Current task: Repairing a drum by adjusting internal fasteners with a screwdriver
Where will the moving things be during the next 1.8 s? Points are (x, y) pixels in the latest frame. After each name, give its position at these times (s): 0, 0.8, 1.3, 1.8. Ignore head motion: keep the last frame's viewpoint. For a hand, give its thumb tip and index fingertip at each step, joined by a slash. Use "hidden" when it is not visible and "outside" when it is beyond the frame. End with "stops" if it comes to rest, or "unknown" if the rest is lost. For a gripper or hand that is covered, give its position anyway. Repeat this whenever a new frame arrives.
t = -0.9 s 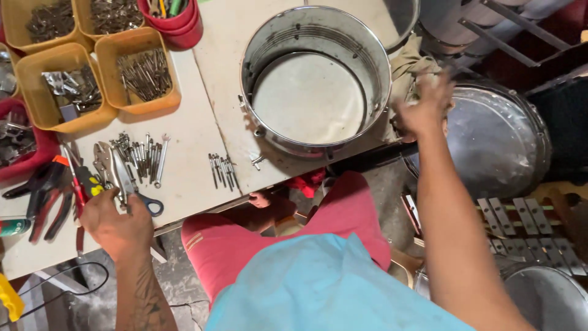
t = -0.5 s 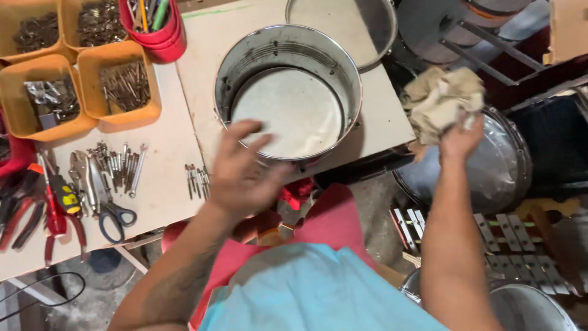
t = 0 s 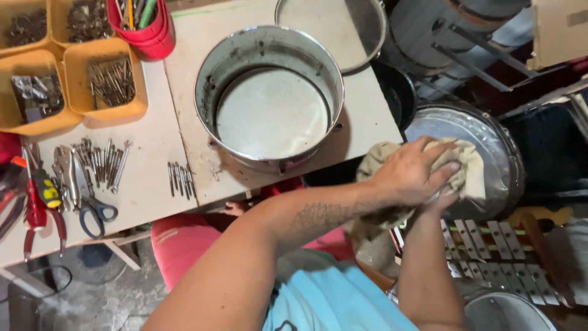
dirty beige rag: (404, 179) (408, 115) (369, 134) (364, 134)
left hand: (455, 168)/(456, 145) (404, 115)/(401, 92) (219, 144)/(214, 133) (135, 195)/(128, 188)
right hand: (468, 143)/(470, 137) (409, 113)/(440, 104) (385, 94)/(388, 90) (370, 46)/(372, 54)

